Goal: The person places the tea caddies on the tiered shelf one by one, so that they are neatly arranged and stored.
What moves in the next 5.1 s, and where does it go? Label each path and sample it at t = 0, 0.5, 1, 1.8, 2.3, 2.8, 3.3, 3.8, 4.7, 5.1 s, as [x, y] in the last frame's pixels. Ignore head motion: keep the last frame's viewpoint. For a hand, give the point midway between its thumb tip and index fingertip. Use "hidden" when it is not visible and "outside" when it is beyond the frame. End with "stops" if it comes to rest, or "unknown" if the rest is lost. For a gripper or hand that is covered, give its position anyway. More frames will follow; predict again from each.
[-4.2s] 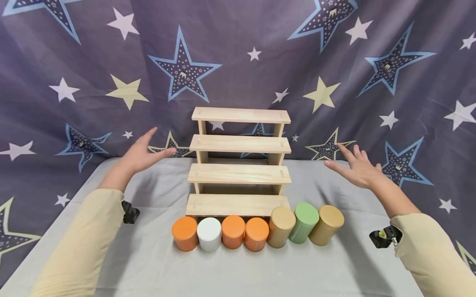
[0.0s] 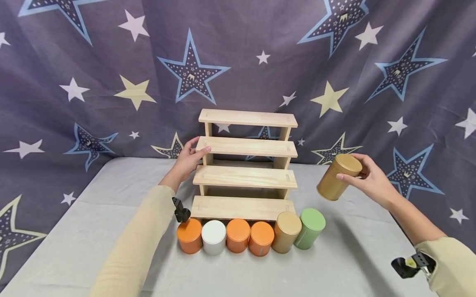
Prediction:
gold tea caddy: [339, 177] [328, 160] [314, 147] [285, 138] [271, 135] [260, 131] [248, 129] [239, 129] [224, 129] [222, 129]
right hand: [338, 166] [328, 149] [312, 136] [282, 125] [266, 122] [257, 121] [244, 118] [234, 117] [219, 116] [216, 116]

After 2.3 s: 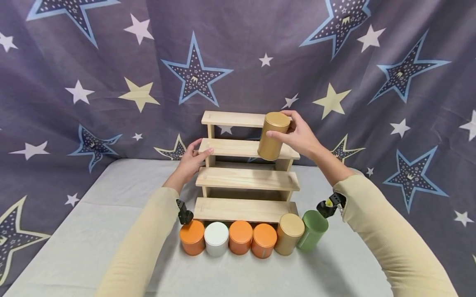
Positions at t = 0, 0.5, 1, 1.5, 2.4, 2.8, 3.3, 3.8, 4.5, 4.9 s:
gold tea caddy: [274, 136] [263, 133] [251, 131] [242, 131] [227, 130] stops
right hand: [269, 124] [260, 122] [247, 119] [237, 119] [222, 118] [219, 118] [220, 119] [229, 120] [246, 123] [252, 130]

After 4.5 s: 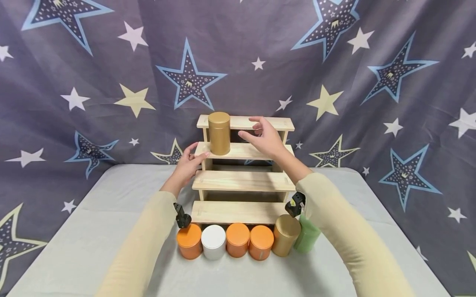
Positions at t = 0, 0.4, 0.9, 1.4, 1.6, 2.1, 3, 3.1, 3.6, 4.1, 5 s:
green tea caddy: [307, 236] [307, 236] [307, 236] [307, 236] [307, 236] [307, 236] [307, 236] [308, 225] [309, 227] [311, 228] [314, 224]
right hand: [240, 125] [247, 133] [260, 145] [273, 159] [278, 167] [291, 187] [299, 222] [300, 225] [300, 228] [300, 228] [308, 218]

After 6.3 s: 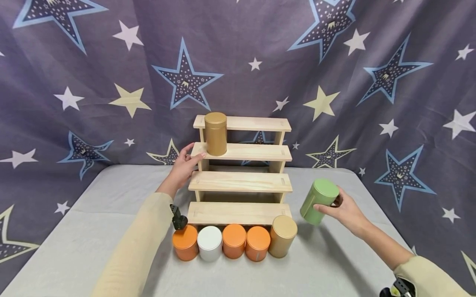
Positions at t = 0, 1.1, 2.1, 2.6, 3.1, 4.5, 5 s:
green tea caddy: [319, 201] [311, 180] [295, 167] [289, 162] [283, 156] [261, 138] [255, 137]
right hand: [313, 194] [303, 173] [288, 161] [282, 156] [276, 149] [253, 132] [247, 132]

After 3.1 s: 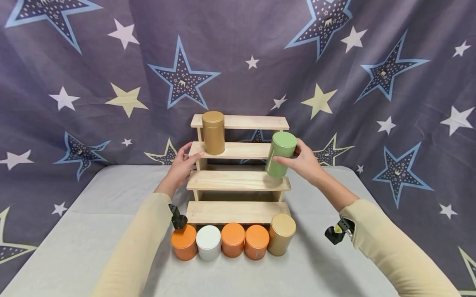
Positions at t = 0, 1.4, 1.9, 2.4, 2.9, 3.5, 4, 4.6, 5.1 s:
green tea caddy: [281, 154] [258, 137] [252, 136] [249, 135] [243, 134] [239, 134] stops
right hand: [274, 148] [251, 131] [244, 131] [241, 129] [236, 129] [232, 129] stops

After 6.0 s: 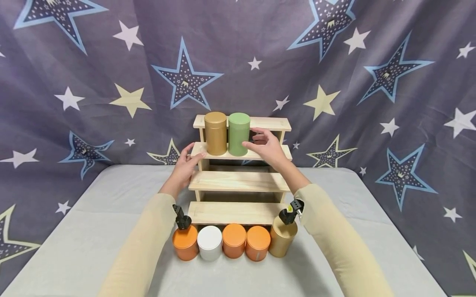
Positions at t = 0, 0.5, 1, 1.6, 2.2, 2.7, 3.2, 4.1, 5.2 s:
gold tea caddy: [283, 237] [283, 237] [283, 237] [283, 237] [283, 237] [282, 235] [283, 235] [287, 234] [297, 208]
right hand: [243, 136] [252, 143] [263, 160] [276, 193] [279, 224] [277, 228] [275, 229] [282, 224] [294, 197]

